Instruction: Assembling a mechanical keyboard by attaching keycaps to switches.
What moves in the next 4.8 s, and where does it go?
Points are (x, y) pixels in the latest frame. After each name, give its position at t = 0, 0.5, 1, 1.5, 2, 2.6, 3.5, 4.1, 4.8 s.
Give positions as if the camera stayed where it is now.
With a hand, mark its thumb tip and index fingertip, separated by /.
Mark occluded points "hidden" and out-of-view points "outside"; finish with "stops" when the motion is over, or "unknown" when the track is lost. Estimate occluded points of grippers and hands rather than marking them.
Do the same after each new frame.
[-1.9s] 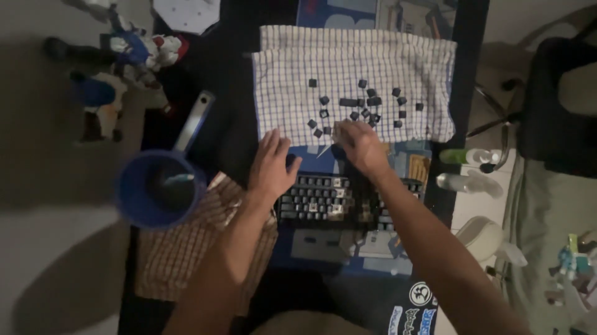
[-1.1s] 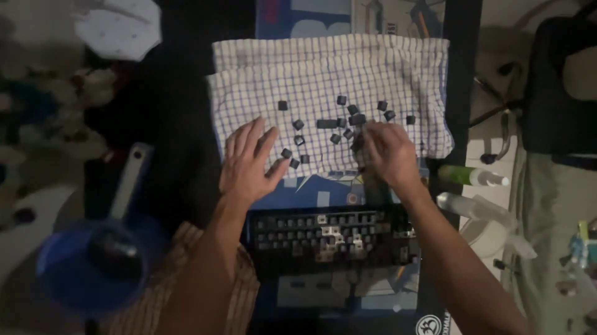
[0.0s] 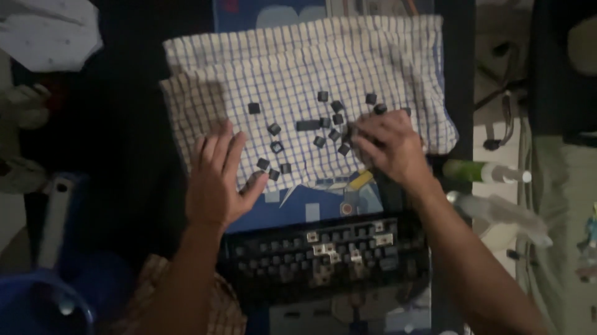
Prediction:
black keycap: (354, 130) (398, 214) (417, 277) (419, 256) (422, 241) (411, 242) (411, 243) (409, 239) (408, 234)
left hand: (262, 176)/(240, 135) (261, 185)/(243, 149) (258, 191)/(241, 162) (375, 266)/(372, 245) (394, 275)/(383, 253) (395, 277)/(387, 247) (394, 275)/(385, 245) (347, 183)/(338, 159) (342, 163)/(320, 123)
right hand: (356, 142)/(356, 125) (404, 227)/(406, 209) (418, 287)/(423, 269) (422, 266)/(426, 250) (429, 253)/(431, 237) (415, 251)/(417, 231) (419, 256)/(414, 245) (436, 213)/(435, 201) (375, 157)/(384, 143)

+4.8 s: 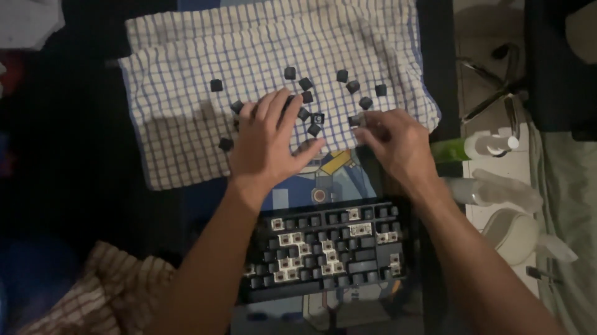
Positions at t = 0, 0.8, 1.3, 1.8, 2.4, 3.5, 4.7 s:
black keycap: (354, 120) (412, 223) (408, 235) (406, 232) (406, 233) (403, 225) hidden
black keycap: (381, 90) (381, 90) hidden hidden hidden (388, 77) (417, 205)
left hand: (320, 141)/(293, 98) (346, 182)/(337, 158) (387, 253)/(372, 208) (384, 250)/(369, 208) (382, 248)/(369, 204) (331, 141)/(309, 87) (332, 148)/(309, 102)
right hand: (357, 133)/(366, 117) (417, 234)/(422, 215) (410, 236)/(413, 226) (413, 241)/(411, 230) (412, 242)/(410, 234) (387, 88)/(401, 51) (420, 215)/(423, 198)

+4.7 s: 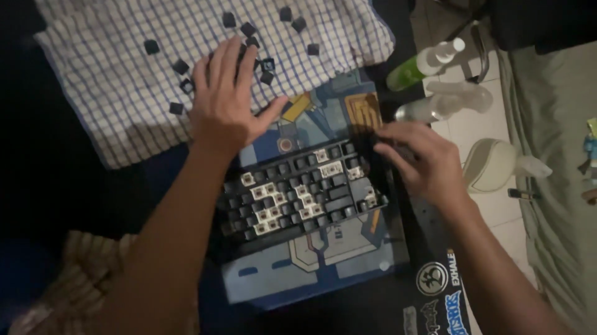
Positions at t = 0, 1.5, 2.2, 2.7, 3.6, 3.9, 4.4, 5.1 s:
black keycap: (375, 140) (354, 187) (354, 186) (362, 181) (360, 181) (361, 181) hidden hidden
left hand: (282, 96)/(248, 48) (349, 207)/(347, 188) (350, 206)/(347, 187) (349, 206)/(348, 186) (346, 207)/(343, 188) (344, 207)/(343, 189) (285, 197)/(279, 183) (209, 172)/(187, 155)
right hand: (379, 149)/(379, 131) (362, 191)/(357, 181) (362, 187)/(361, 177) (372, 179)/(371, 171) (367, 184)/(365, 175) (375, 185)/(369, 173) (355, 171)/(345, 155) (237, 139)/(227, 127)

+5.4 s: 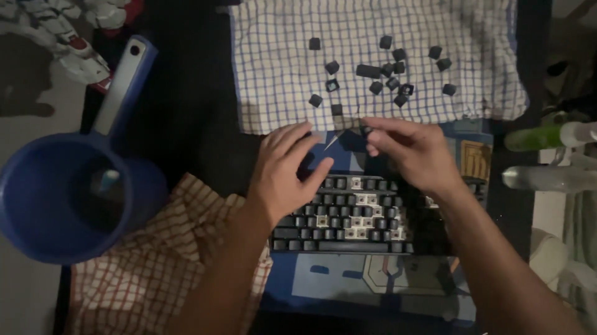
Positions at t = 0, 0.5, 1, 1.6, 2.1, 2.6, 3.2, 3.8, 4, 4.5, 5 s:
black keycap: (367, 131) (392, 146) (398, 163) (542, 223) outside hidden outside (454, 251) (403, 208) (401, 200) (425, 200)
left hand: (328, 160)/(316, 136) (328, 155)/(314, 134) (330, 155)/(317, 135) (342, 193)/(332, 163) outside unknown
right hand: (374, 138)/(367, 121) (396, 155)/(399, 138) (398, 177)/(409, 142) (531, 231)/(552, 218) outside outside outside (451, 259)/(452, 235) (401, 214)/(406, 193) (405, 213)/(407, 197) (424, 207)/(427, 191)

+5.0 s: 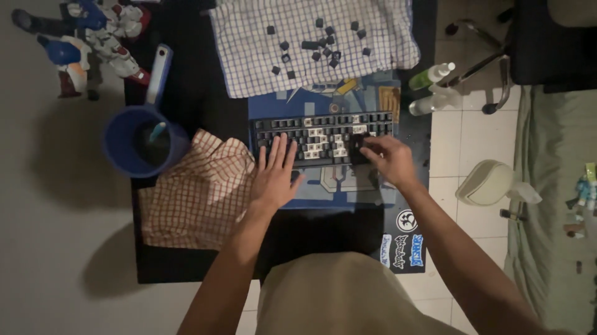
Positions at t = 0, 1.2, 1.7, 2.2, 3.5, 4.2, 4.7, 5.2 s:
black keycap: (362, 145) (355, 64) stops
black keycap: (291, 74) (287, 58) (271, 59) (282, 60) (287, 33) (322, 122) (324, 141) (316, 142)
left hand: (303, 174)/(292, 141) (274, 104)/(254, 79) (270, 101)/(251, 83) (268, 90)/(254, 73) (271, 79)/(254, 47) (280, 86)/(264, 62) (304, 155)/(290, 129) (311, 163)/(298, 141)
right hand: (364, 151)/(367, 140) (300, 73)/(299, 58) (289, 74)/(286, 58) (296, 75)/(297, 60) (304, 55)/(302, 39) (336, 134)/(336, 120) (333, 149)/(334, 137) (326, 150)/(325, 138)

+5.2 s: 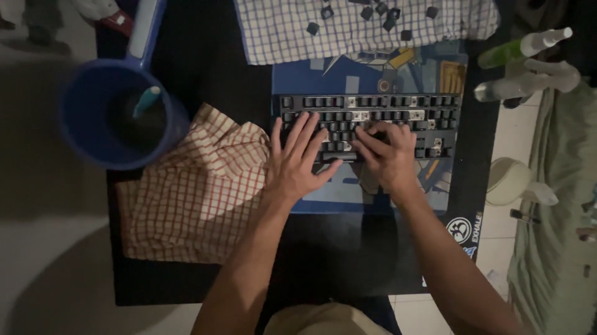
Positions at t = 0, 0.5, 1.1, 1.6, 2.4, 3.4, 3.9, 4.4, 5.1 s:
black keycap: (354, 136) (352, 142) (365, 132) (367, 126) (370, 129) (368, 125) hidden hidden hidden
left hand: (338, 161)/(324, 132) (336, 163)/(321, 132) (337, 161)/(321, 132) (336, 160)/(321, 132) (333, 159)/(320, 133) (332, 159)/(319, 133) (331, 157)/(319, 131) (274, 65)/(264, 43) (272, 63)/(259, 35)
right hand: (357, 145)/(358, 130) (355, 147)/(354, 137) (367, 142)/(372, 125) (373, 139)/(378, 130) (374, 137)/(375, 123) (374, 135)/(373, 120) (387, 126)/(383, 115) (381, 62)/(375, 45) (312, 34)/(308, 14)

